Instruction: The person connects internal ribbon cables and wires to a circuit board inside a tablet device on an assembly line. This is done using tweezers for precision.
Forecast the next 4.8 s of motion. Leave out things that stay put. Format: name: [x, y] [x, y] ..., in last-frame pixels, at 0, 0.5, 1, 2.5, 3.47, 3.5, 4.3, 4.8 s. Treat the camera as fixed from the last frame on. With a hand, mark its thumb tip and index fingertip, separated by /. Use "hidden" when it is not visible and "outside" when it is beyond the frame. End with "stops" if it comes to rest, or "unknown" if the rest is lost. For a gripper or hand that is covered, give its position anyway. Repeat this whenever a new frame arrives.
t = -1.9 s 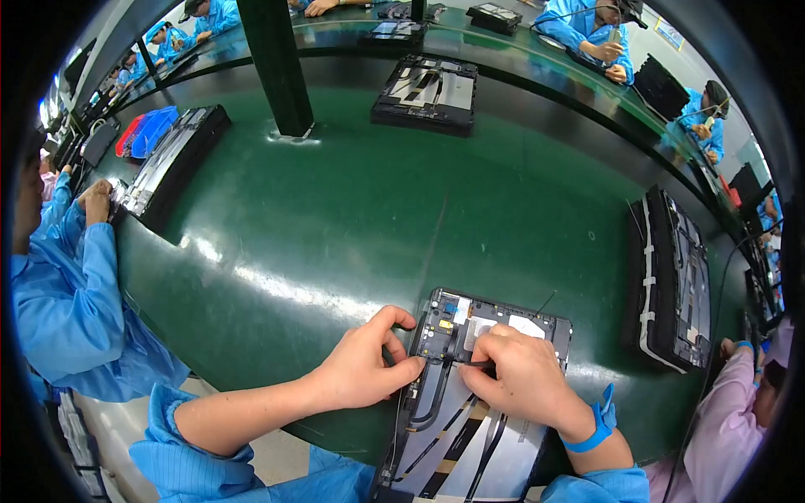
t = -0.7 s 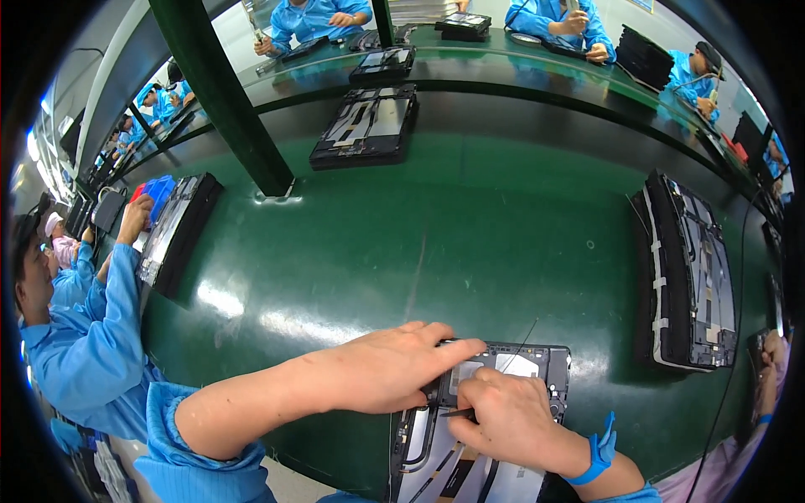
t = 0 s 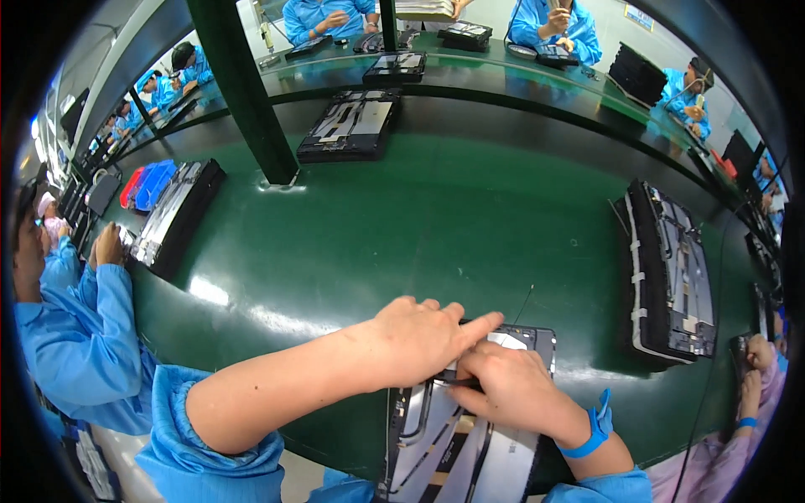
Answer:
open tablet with ribbon cables: [468, 417] [473, 418] [489, 427] [489, 416] stops
thin black tweezers: [460, 382] hidden hidden [564, 364] [557, 343] [557, 343] [600, 357] [530, 335]
left hand: [439, 362]/[489, 317] [510, 429]/[459, 403] [515, 415]/[478, 368] [523, 428]/[533, 392] [533, 429]/[537, 371] [533, 429]/[536, 372] [533, 435]/[539, 383] [530, 434]/[538, 383]
right hand: [458, 392]/[467, 382] [532, 350]/[543, 345] [535, 376]/[549, 372] [550, 387]/[562, 384] [553, 377]/[558, 361] [553, 377]/[557, 361] [566, 373]/[573, 376] [520, 351]/[536, 341]

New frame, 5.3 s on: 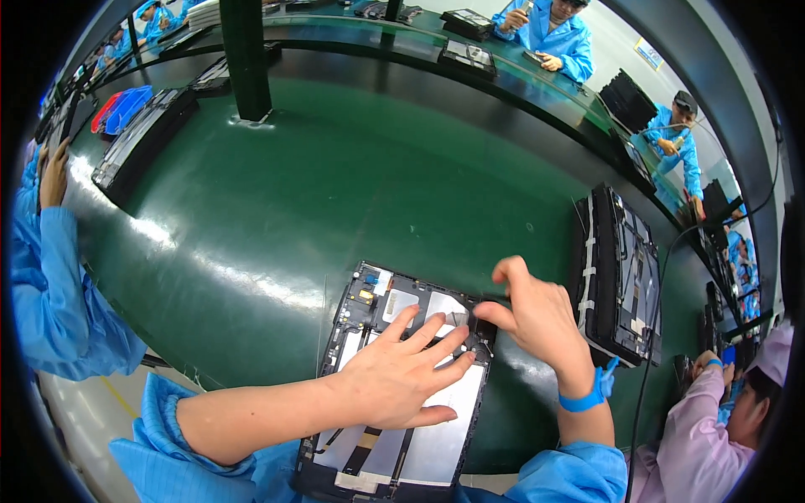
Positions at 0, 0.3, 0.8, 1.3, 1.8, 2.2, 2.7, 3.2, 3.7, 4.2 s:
thin black tweezers: hidden hidden hidden hidden hidden hidden hidden [478, 361] [473, 365] [511, 356]
right hand: [483, 304]/[500, 284] [497, 361]/[504, 354] [493, 372]/[495, 365] [492, 377]/[495, 370] [492, 372]/[492, 365] [492, 372]/[492, 365] [487, 373]/[493, 376] [487, 372]/[495, 369] [476, 384]/[485, 385] [518, 374]/[522, 370]

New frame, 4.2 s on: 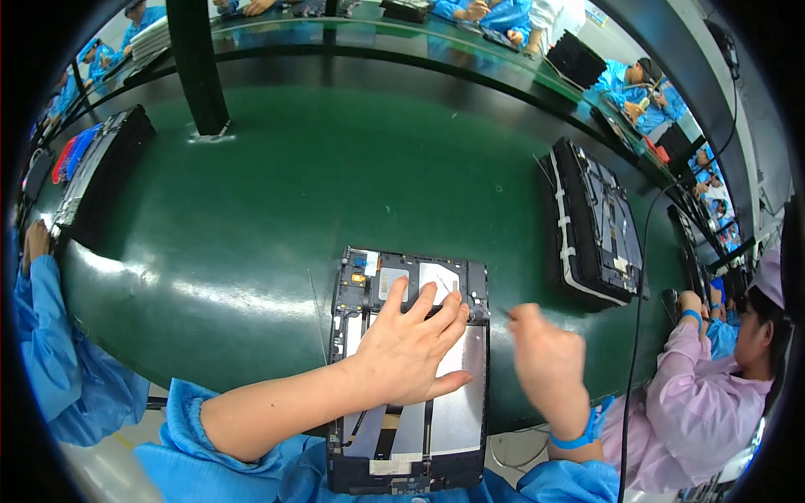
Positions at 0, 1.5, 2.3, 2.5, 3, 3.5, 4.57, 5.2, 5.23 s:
open tablet with ribbon cables: [409, 365] [400, 381] [403, 378] [404, 376] [406, 376] [406, 368] [402, 371] [395, 366] [396, 366]
thin black tweezers: [506, 313] hidden hidden [345, 357] [333, 350] [347, 339] [360, 326] [351, 274] [351, 273]
left hand: [465, 373]/[459, 309] [365, 464]/[343, 429] [372, 473]/[345, 425] [359, 472]/[335, 430] [377, 456]/[340, 403] [381, 457]/[345, 398] [378, 455]/[345, 392] [373, 447]/[341, 394] [364, 422]/[336, 376]
right hand: [516, 329]/[519, 323] [368, 408]/[358, 405] [350, 378]/[348, 365] [351, 372]/[351, 364] [347, 371]/[355, 357] [352, 373]/[362, 354] [362, 352]/[370, 340] [362, 298]/[367, 295] [363, 299]/[367, 295]

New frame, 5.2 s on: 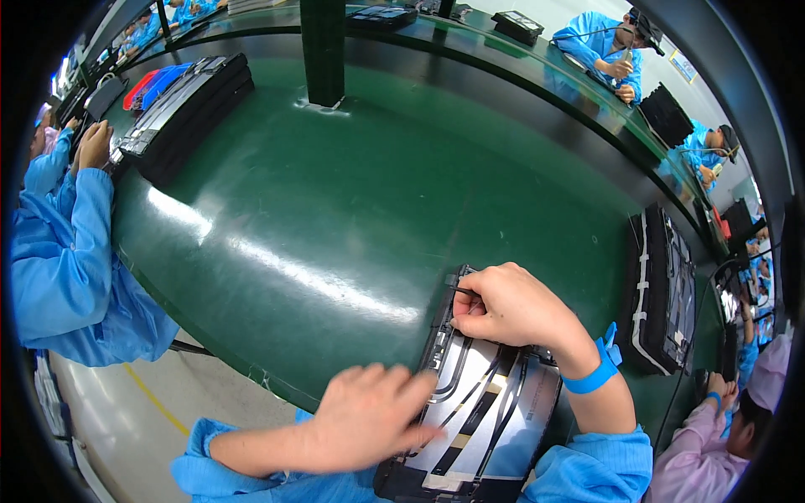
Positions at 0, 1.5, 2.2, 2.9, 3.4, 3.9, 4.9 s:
thin black tweezers: [462, 290] [469, 338] [468, 346] [460, 330] hidden hidden [473, 302]
left hand: [437, 433]/[421, 384] [452, 330]/[436, 319] stops
right hand: [469, 318]/[470, 314] [479, 368]/[474, 365] [456, 380]/[466, 373] [469, 334]/[479, 324] [460, 373]/[471, 364] [456, 377]/[466, 367] [481, 316]/[493, 304]

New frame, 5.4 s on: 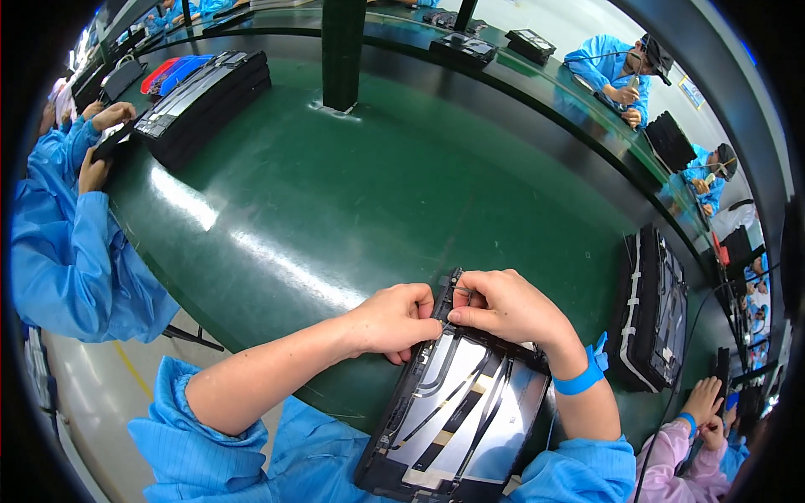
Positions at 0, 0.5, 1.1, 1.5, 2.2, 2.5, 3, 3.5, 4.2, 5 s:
open tablet with ribbon cables: [463, 387] [470, 386] [475, 385] [472, 387] [487, 393] [468, 384] [514, 196] [462, 99] stops
open tablet with ribbon cables: [667, 304] [667, 304] [667, 304] [667, 304] [667, 304] [667, 304] [667, 304] [650, 313] [657, 308] [501, 366]
left hand: [441, 331]/[424, 326] [430, 352]/[436, 324] [412, 363]/[435, 329] [412, 359]/[436, 330] [371, 484]/[377, 401] [364, 488]/[368, 435] [453, 274]/[451, 201] [519, 219]/[518, 187] [649, 347]/[628, 316] [413, 439]/[398, 369]
right hand: [453, 318]/[462, 307] [450, 317]/[468, 310] [457, 318]/[462, 307] [449, 320]/[458, 311] [554, 354]/[560, 355] [521, 451]/[524, 424] [559, 354]/[564, 338] [672, 361]/[677, 368] [674, 365]/[666, 378] [512, 456]/[522, 432]

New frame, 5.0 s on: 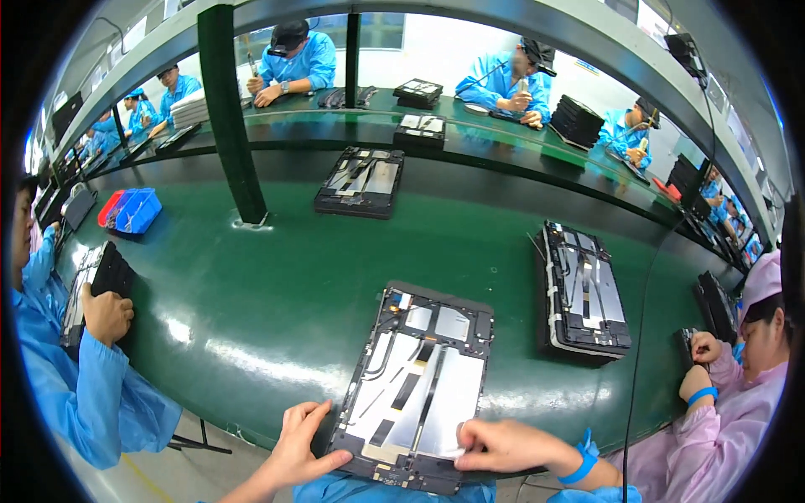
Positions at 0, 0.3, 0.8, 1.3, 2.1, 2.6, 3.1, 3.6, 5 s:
open tablet with ribbon cables: [415, 384] [404, 379] [410, 374] [408, 409] [401, 409] [398, 405] stops
left hand: [353, 459]/[324, 403] [341, 473]/[326, 409] [351, 466]/[334, 417] outside/[341, 486] [330, 394]/[324, 378] [356, 358]/[344, 352] [337, 355]/[340, 326] [357, 390]/[338, 371] [339, 367]/[331, 360]
right hand: [455, 461]/[466, 439] [451, 323]/[473, 298] [449, 302]/[473, 297] [437, 344]/[460, 322] [381, 348]/[382, 335] [380, 352]/[387, 344] stops

